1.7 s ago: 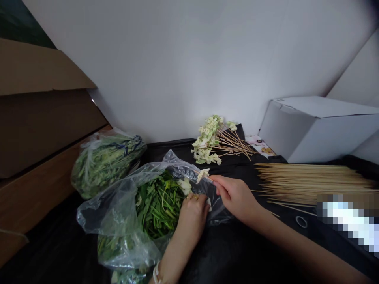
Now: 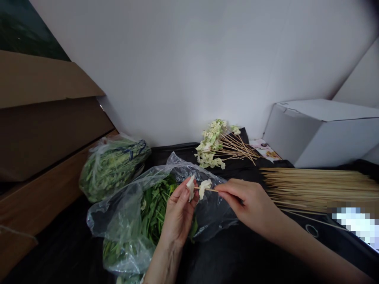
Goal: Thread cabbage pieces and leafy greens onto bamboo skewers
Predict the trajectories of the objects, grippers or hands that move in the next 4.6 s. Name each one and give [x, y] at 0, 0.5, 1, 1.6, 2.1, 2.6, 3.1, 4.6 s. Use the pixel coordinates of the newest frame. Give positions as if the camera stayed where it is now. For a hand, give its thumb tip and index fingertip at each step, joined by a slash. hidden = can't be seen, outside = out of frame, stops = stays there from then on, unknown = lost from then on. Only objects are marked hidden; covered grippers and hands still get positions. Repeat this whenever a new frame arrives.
bamboo skewer: [244, 199] [246, 208] [246, 199] [244, 200] [245, 199] [246, 196] [247, 194] [247, 203]
pale cabbage piece: [205, 188] [208, 196] [211, 187] [211, 189] [211, 188] [215, 184] [215, 181] [209, 190]
white cabbage piece: [191, 187] [205, 192] [208, 186] [208, 188] [208, 187] [212, 182] [212, 180] [206, 189]
pale cabbage piece: hidden hidden hidden hidden hidden [196, 190] [190, 184] [194, 185]
left hand: [189, 188]/[190, 179] [201, 195]/[199, 185] [193, 195]/[200, 187] [200, 200]/[194, 190] [201, 205]/[206, 197] [191, 193]/[195, 185] [188, 187]/[185, 189] [194, 191]/[191, 184]
right hand: [221, 192]/[213, 193] [219, 199]/[214, 206] [221, 189]/[215, 192] [220, 192]/[213, 197] [221, 190]/[216, 196] [223, 187]/[217, 190] [226, 186]/[217, 185] [220, 195]/[213, 199]

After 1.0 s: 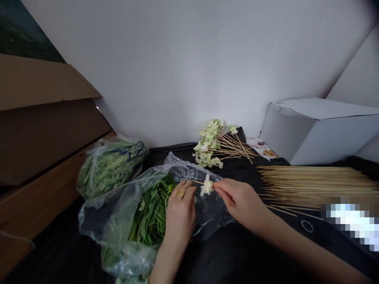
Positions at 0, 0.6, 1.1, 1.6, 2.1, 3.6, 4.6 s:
bamboo skewer: [243, 197] [241, 198] [242, 197] [243, 194] [243, 192] [244, 201] [247, 205]
pale cabbage piece: hidden hidden hidden [194, 189] [188, 184] [192, 184] [202, 188]
left hand: [192, 194]/[198, 187] [198, 200]/[192, 189] [200, 204]/[204, 196] [189, 192]/[193, 185] [186, 187]/[183, 189] [192, 190]/[189, 184] [203, 195]/[201, 188]
right hand: [219, 188]/[213, 191] [217, 191]/[211, 196] [219, 189]/[214, 195] [220, 186]/[214, 189] [223, 184]/[215, 184] [217, 193]/[211, 198] [217, 196]/[211, 199]

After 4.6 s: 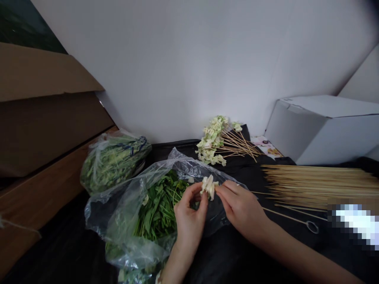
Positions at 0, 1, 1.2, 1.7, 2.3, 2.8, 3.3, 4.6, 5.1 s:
bamboo skewer: [252, 204] [252, 194] [252, 192] [251, 194] [250, 196] stops
pale cabbage piece: [213, 188] [217, 180] [218, 179] [218, 182] [213, 188] [214, 187] [214, 188] [216, 183] [216, 184]
white cabbage piece: [210, 186] [214, 178] [215, 177] [215, 180] [210, 186] [211, 185] [211, 186] [213, 181] [213, 182]
pale cabbage piece: [205, 185] [210, 179] [210, 178] [209, 181] [204, 188] [205, 186] [205, 187] [209, 181] [208, 181]
light green cabbage leaf piece: hidden [206, 196] [201, 186] [197, 181] [192, 180] [192, 179] [194, 179] [203, 173] [202, 174]
left hand: [206, 192]/[204, 185] [204, 200]/[208, 195] [203, 190]/[201, 182] [197, 186]/[195, 184] [192, 183]/[186, 179] [194, 185]/[187, 182] [195, 186]/[189, 183] [199, 203]/[203, 194] [199, 201]/[202, 198]
right hand: [221, 193]/[214, 196] [226, 184]/[221, 190] [226, 182]/[221, 186] [226, 184]/[220, 189] [223, 191]/[217, 197] [224, 191]/[218, 196] [223, 191]/[217, 196] [223, 185]/[217, 188] [223, 186]/[217, 190]

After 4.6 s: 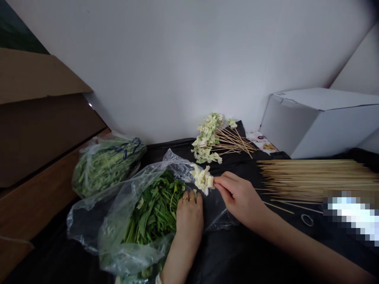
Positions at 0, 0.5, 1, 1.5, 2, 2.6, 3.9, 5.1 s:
bamboo skewer: [243, 194] [243, 194] [244, 192] [243, 192] [240, 195] [236, 196] stops
pale cabbage piece: [211, 182] [211, 183] [212, 180] [211, 184] [210, 190] stops
white cabbage piece: [207, 181] [207, 182] [208, 180] [207, 183] [206, 191] [203, 192] [203, 190] [205, 188]
pale cabbage piece: [203, 181] [202, 181] [203, 178] [201, 182] [200, 190] [198, 190] [199, 188] [202, 186]
light green cabbage leaf piece: [197, 174] [196, 174] [197, 172] [195, 177] [192, 184] [191, 186] [195, 185] [198, 181]
small green cabbage piece: hidden hidden [196, 188] [187, 184] [179, 185] [184, 183] [191, 184] [194, 182]
left hand: [196, 203]/[199, 194] [196, 201]/[198, 198] [198, 191]/[198, 184] [192, 187]/[183, 177] [177, 184]/[173, 179] [182, 186]/[180, 177] [191, 189]/[189, 182] [196, 189]/[191, 179]
right hand: [218, 184]/[212, 188] [217, 185]/[211, 190] [219, 183]/[212, 185] [219, 186]/[213, 191] [217, 192]/[213, 198] [214, 192]/[209, 199] [215, 192]/[211, 199] [215, 192]/[217, 201]

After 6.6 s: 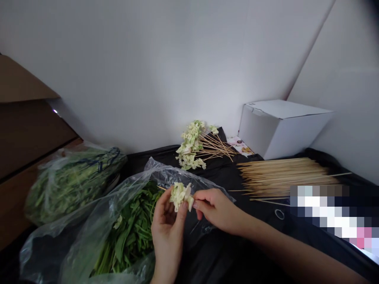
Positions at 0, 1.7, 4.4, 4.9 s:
bamboo skewer: [204, 203] [212, 139] hidden hidden
right hand: [196, 205]/[200, 219] [204, 140]/[206, 137] outside [320, 221]/[331, 185]

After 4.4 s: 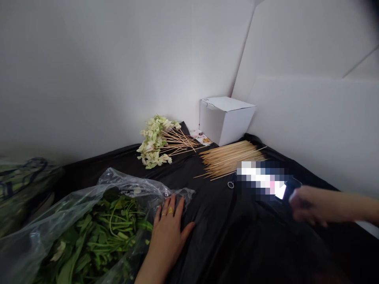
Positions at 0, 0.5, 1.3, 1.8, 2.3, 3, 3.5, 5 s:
open clear plastic bag: [83, 233] [83, 233] [83, 233] [83, 233] [83, 233] [83, 233] outside outside
bunch of leafy greens: [98, 241] [98, 241] [98, 241] [98, 241] [98, 241] [88, 251] [116, 231] [107, 218]
left hand: [187, 220]/[182, 199] [186, 220]/[182, 199] [185, 220]/[182, 199] [187, 222]/[182, 199] [195, 222]/[187, 205] [201, 273]/[197, 250] outside outside
right hand: [291, 212]/[300, 217] [253, 184]/[257, 158] [253, 178]/[263, 154] [253, 195]/[247, 176] unknown

